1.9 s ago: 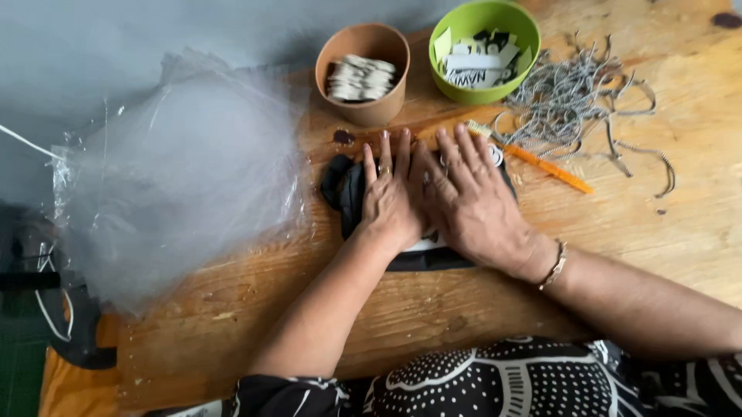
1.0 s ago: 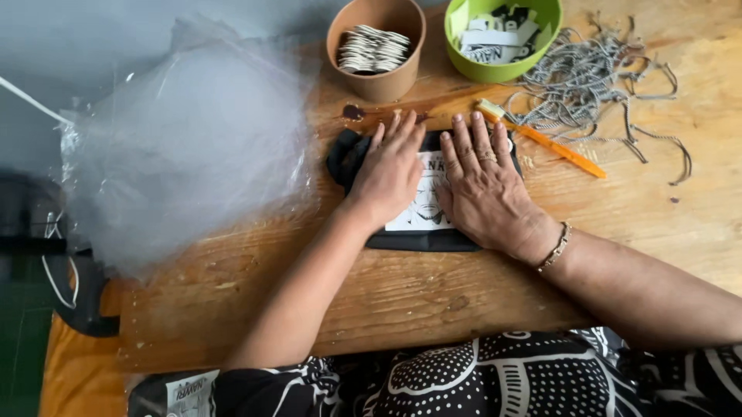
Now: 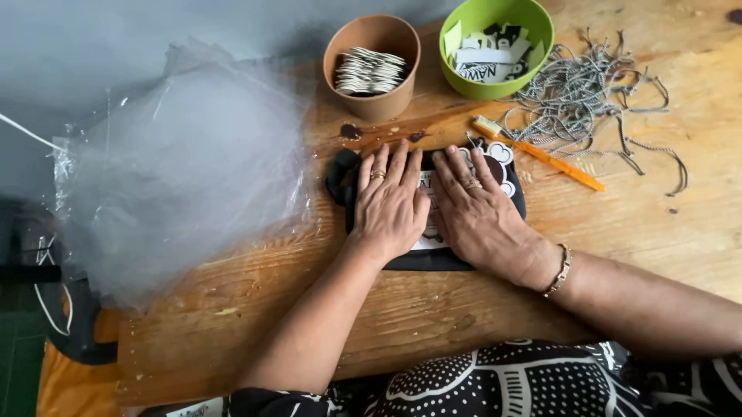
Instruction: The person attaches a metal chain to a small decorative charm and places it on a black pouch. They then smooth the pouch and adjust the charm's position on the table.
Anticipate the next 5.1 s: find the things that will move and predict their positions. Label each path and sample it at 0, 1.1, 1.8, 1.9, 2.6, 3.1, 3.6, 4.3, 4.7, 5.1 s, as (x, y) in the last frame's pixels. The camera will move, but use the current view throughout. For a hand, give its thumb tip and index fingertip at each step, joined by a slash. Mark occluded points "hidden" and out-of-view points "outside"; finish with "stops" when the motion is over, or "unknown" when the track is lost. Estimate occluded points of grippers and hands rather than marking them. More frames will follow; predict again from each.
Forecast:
black pouch with white printed patch: (434, 211) (433, 207) (431, 206) (432, 206) (426, 206) (424, 203) (421, 202) (424, 207) stops
skull and crossbones charm: (486, 171) (481, 169) (481, 169) (481, 169) (463, 171) (463, 167) (462, 166) (469, 167) stops
left hand: (422, 192)/(419, 149) (441, 193)/(416, 147) (437, 194)/(421, 151) (439, 195)/(423, 153) (425, 198)/(414, 152) (434, 200)/(430, 168) (411, 180)/(389, 153) (385, 160)/(370, 161) (381, 158)/(367, 155) (360, 165)/(366, 131)
right hand: (434, 216)/(432, 174) (417, 245)/(419, 182) (408, 286)/(411, 219) (420, 279)/(429, 216) (450, 194)/(448, 163) (448, 201)/(438, 167) (431, 215)/(428, 165) (432, 218)/(435, 168) stops

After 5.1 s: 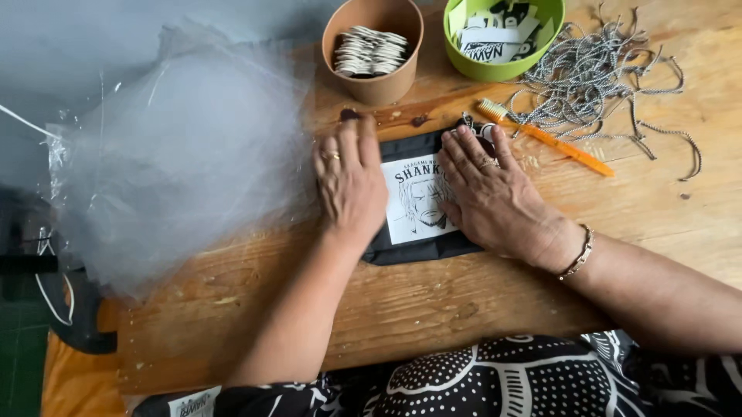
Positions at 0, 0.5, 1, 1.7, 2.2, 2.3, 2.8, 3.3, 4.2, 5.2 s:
skull and crossbones charm: (475, 153) (477, 154) (480, 167) stops
left hand: (361, 151)/(368, 114) (448, 192)/(412, 144) (436, 181)/(414, 139) (439, 180)/(416, 140) (447, 187)/(417, 139) (446, 186)/(416, 140) (429, 180)/(415, 140) (430, 183)/(415, 138) (412, 181)/(408, 138) (413, 185)/(400, 147)
right hand: (439, 208)/(440, 155) (443, 204)/(441, 155) (412, 279)/(395, 222) (420, 258)/(426, 245) (463, 232)/(483, 237) (458, 226)/(474, 232) (431, 259)/(465, 207) (433, 256)/(455, 230) (418, 242)/(416, 185) (425, 255)/(418, 229)

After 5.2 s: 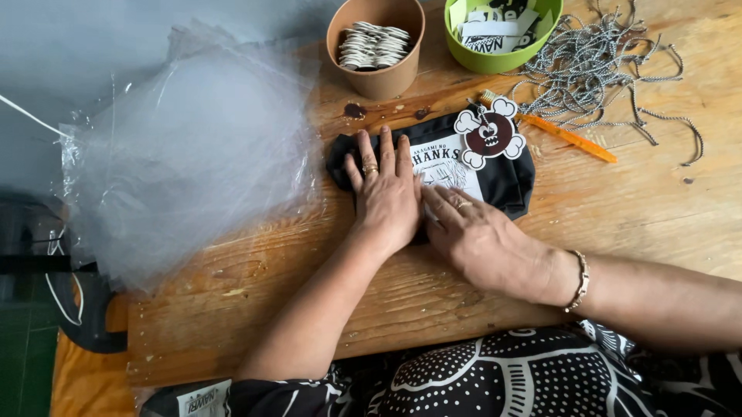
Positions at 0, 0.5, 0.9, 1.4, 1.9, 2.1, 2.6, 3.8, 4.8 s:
left hand: (417, 177)/(403, 140) (422, 168)/(407, 134) (408, 176)/(402, 131) (412, 179)/(399, 136) (415, 178)/(396, 136) (414, 177)/(396, 137) (410, 163)/(399, 131) (428, 166)/(402, 125) (443, 182)/(423, 135)
right hand: (429, 245)/(422, 219) (425, 250)/(437, 249) (430, 207)/(405, 172) (424, 225)/(417, 168) (456, 263)/(443, 206) (487, 255)/(478, 211) (422, 212)/(411, 170) (493, 241)/(498, 190) (487, 227)/(496, 186)

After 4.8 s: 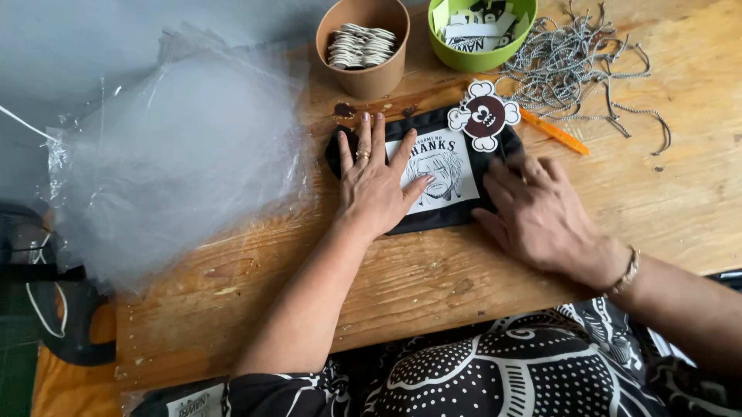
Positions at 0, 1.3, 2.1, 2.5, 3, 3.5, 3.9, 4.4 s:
left hand: (430, 177)/(411, 133) (431, 178)/(412, 133) (420, 172)/(413, 133) (422, 172)/(414, 133) (415, 169)/(395, 139) (415, 169)/(395, 140) (416, 167)/(397, 145) (436, 175)/(408, 149)
right hand: (474, 219)/(482, 179) (460, 166)/(464, 146) (418, 230)/(425, 222) (416, 233)/(425, 221) (415, 239)/(421, 189) (416, 240)/(420, 188) (416, 240)/(421, 189) (415, 240)/(428, 198)

